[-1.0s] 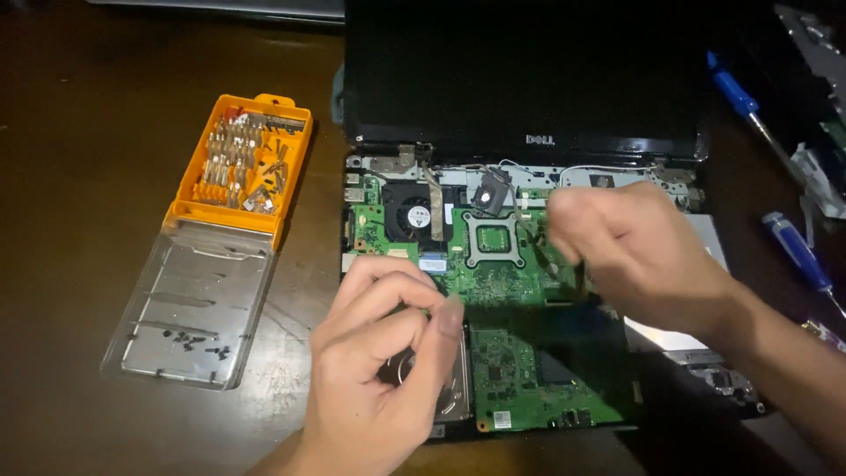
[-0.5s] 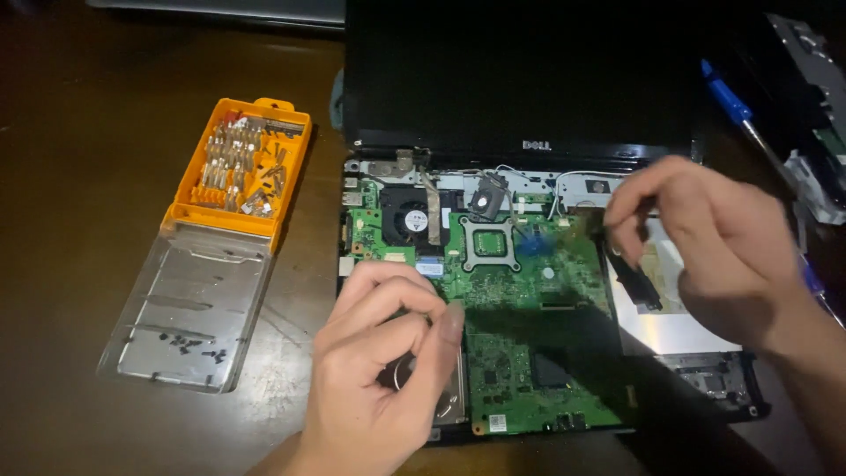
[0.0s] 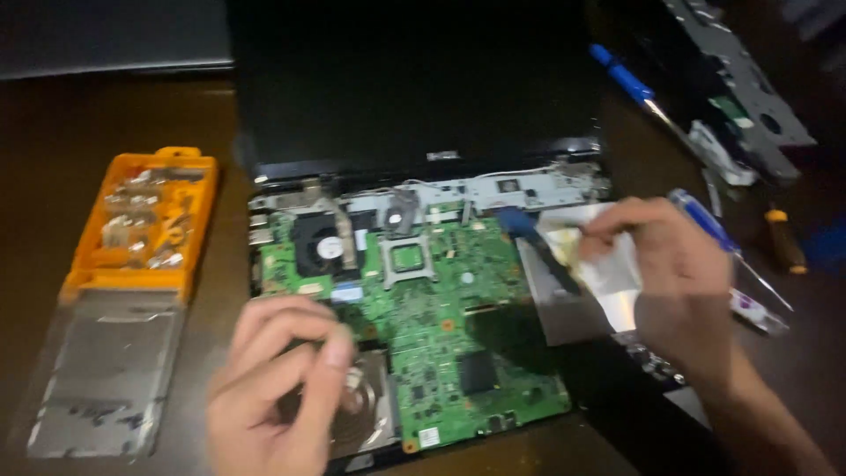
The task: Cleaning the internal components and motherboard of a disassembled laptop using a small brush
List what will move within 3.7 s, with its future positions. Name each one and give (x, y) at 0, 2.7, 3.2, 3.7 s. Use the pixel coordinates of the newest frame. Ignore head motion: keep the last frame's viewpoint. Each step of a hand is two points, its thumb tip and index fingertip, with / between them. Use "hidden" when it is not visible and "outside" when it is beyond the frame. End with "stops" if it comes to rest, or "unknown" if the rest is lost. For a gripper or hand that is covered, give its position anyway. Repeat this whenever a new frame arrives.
small blue-bristled brush: (562, 227) (622, 203) (644, 175) (588, 196)
right hand: (647, 233)/(596, 253) (646, 203)/(621, 222) (702, 180)/(664, 194) (629, 219)/(599, 217)

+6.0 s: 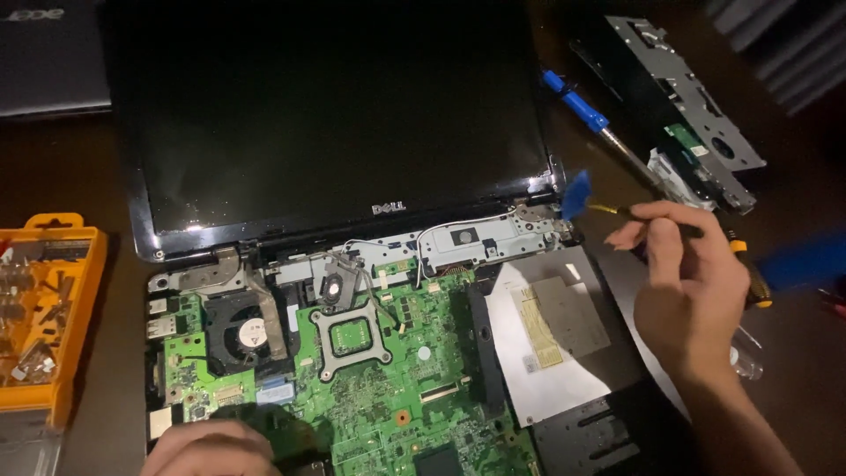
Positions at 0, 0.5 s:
small blue-bristled brush: (621, 213) (602, 221)
left hand: (245, 457)/(281, 458) outside/(265, 447)
right hand: (661, 220)/(635, 216) (637, 226)/(611, 234)

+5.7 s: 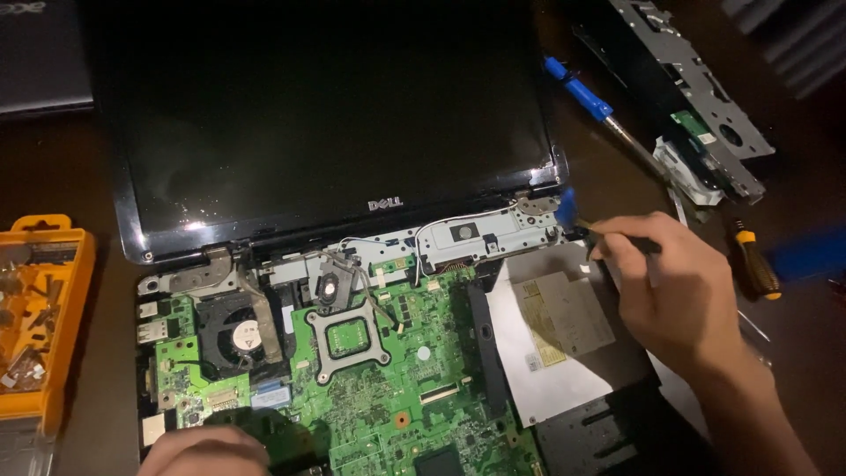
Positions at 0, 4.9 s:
small blue-bristled brush: (598, 229) (612, 204)
left hand: (208, 467)/(246, 430) (169, 448)/outside
right hand: (620, 237)/(604, 231) (652, 204)/(610, 211)

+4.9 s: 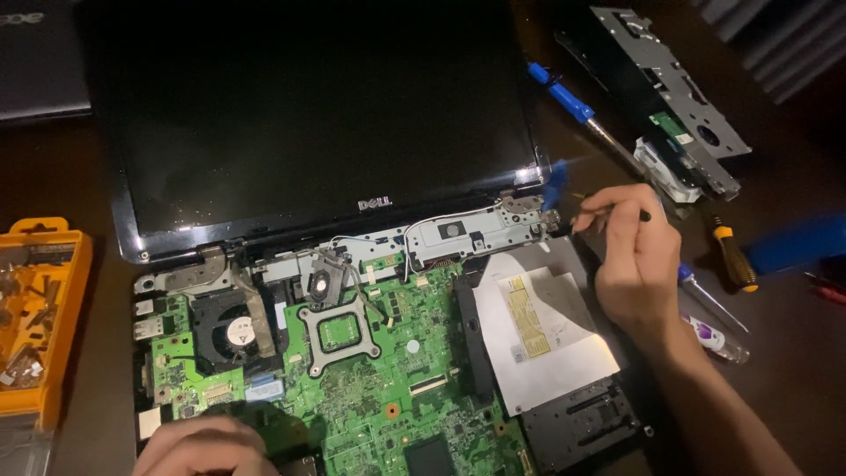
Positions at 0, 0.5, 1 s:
left hand: (163, 447)/outside (262, 467)/(275, 462) outside/(273, 466)
right hand: (625, 200)/(587, 208) (617, 204)/(582, 217) (610, 209)/(583, 229)

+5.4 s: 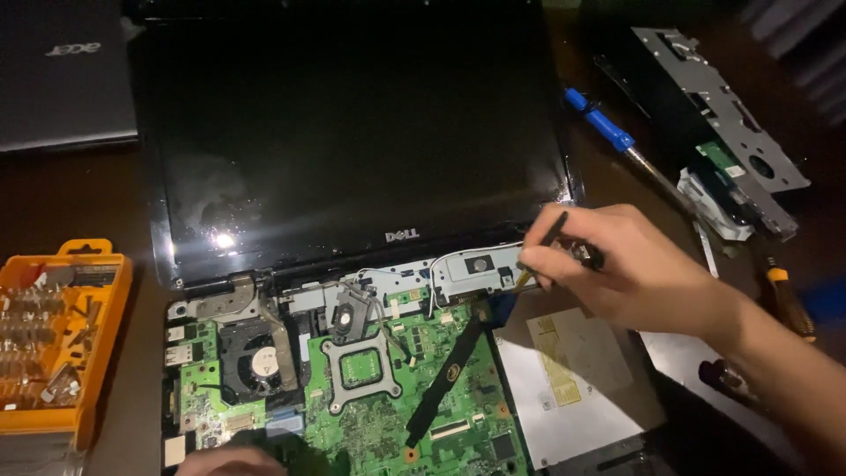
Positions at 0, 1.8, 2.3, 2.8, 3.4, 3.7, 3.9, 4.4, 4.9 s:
small blue-bristled brush: (526, 272) (492, 271) (481, 248) (485, 261) (448, 272) (427, 288) (425, 305) (410, 334) (380, 296)
right hand: (524, 259)/(535, 278) (506, 267)/(486, 281) (484, 242)/(471, 245) (480, 231)/(487, 276) (457, 250)/(446, 275) (419, 268)/(423, 297) (405, 267)/(424, 322) (376, 296)/(413, 345) (371, 271)/(381, 324)

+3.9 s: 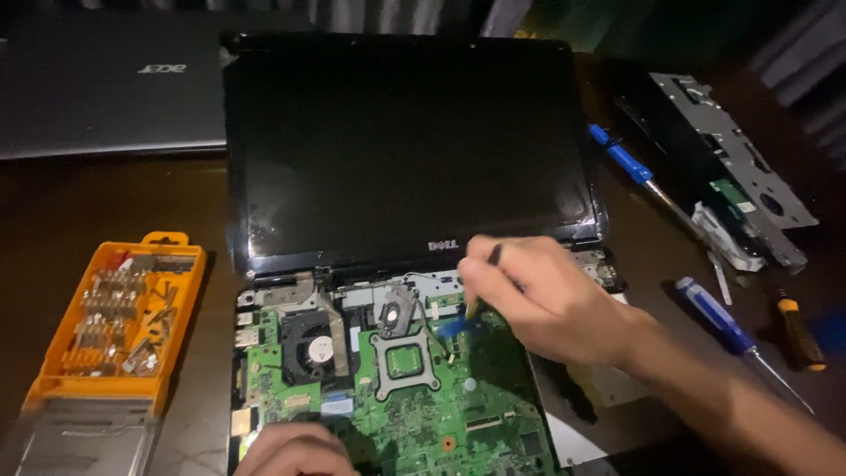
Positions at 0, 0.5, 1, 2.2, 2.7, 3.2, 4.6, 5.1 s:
small blue-bristled brush: (476, 299) (466, 321) (443, 286) (387, 253) (350, 257) (362, 284) (331, 245) (251, 280)
small black laptop speaker: (397, 312) (397, 312) (397, 312) (364, 302) (361, 328) (370, 337) (347, 333) (347, 333)
left hand: (354, 460)/(360, 472) (353, 464)/outside (379, 464)/outside (387, 472)/outside (364, 475)/outside (374, 474)/outside unknown
right hand: (461, 265)/(473, 315) (441, 286)/(466, 332) (438, 263)/(440, 311) (378, 235)/(382, 265) (338, 232)/(352, 269) (335, 261)/(362, 294) (322, 263)/(386, 277) (258, 258)/(253, 284)

